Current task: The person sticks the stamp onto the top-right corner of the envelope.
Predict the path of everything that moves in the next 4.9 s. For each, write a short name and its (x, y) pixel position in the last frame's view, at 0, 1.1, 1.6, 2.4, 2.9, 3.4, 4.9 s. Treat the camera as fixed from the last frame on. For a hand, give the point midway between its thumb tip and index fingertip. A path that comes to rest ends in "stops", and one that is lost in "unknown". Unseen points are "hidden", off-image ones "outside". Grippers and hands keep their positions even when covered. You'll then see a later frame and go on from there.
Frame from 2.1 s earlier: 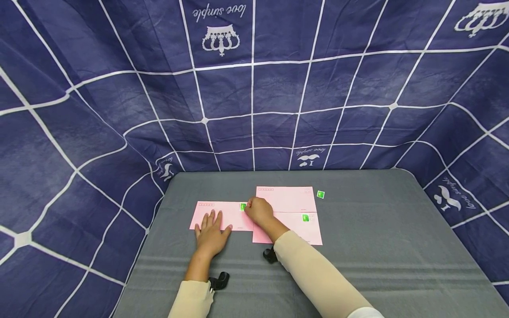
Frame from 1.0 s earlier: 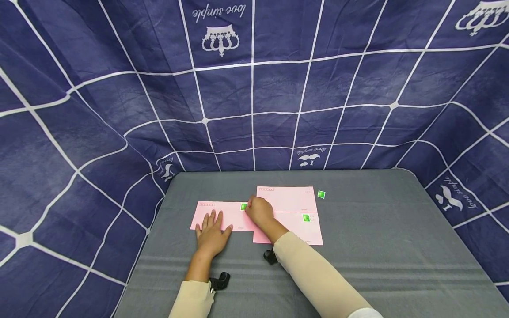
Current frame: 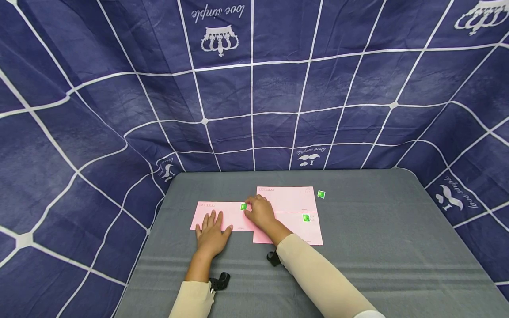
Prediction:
right hand: (242, 209) (249, 206) (251, 204) (260, 201) (267, 199) (275, 198) (301, 194)

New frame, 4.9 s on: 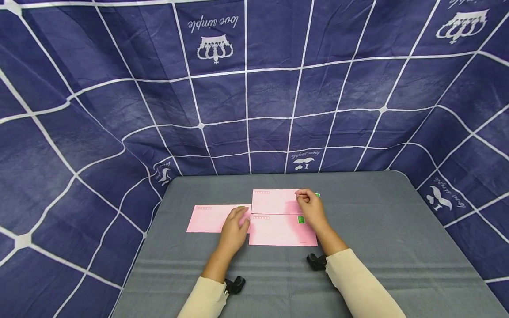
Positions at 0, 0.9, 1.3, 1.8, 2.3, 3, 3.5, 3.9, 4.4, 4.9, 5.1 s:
left hand: (245, 216) (252, 215) (256, 214) (261, 214) (264, 215) (270, 219) (272, 220) (272, 219) (272, 215) (272, 210) (272, 209)
right hand: (295, 196) (309, 197) (316, 198) (320, 200) stops

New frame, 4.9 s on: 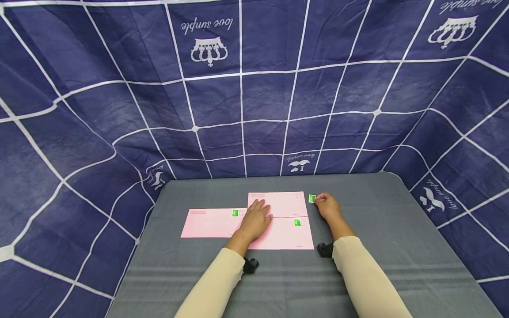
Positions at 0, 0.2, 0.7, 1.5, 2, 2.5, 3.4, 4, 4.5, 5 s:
green postage stamp: (312, 199) (311, 198) (310, 198) (309, 196) (309, 196) (304, 195) (301, 193) (300, 191) stops
right hand: (316, 202) (316, 202) (314, 202) (313, 200) (312, 199) (307, 199) (303, 197) (302, 195) stops

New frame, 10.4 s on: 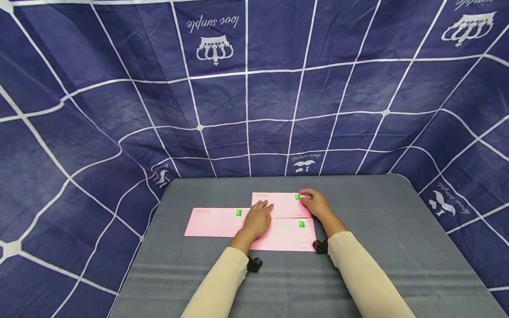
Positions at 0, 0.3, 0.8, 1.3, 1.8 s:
left hand: (269, 211) (269, 212) (270, 212) (268, 206) (266, 199)

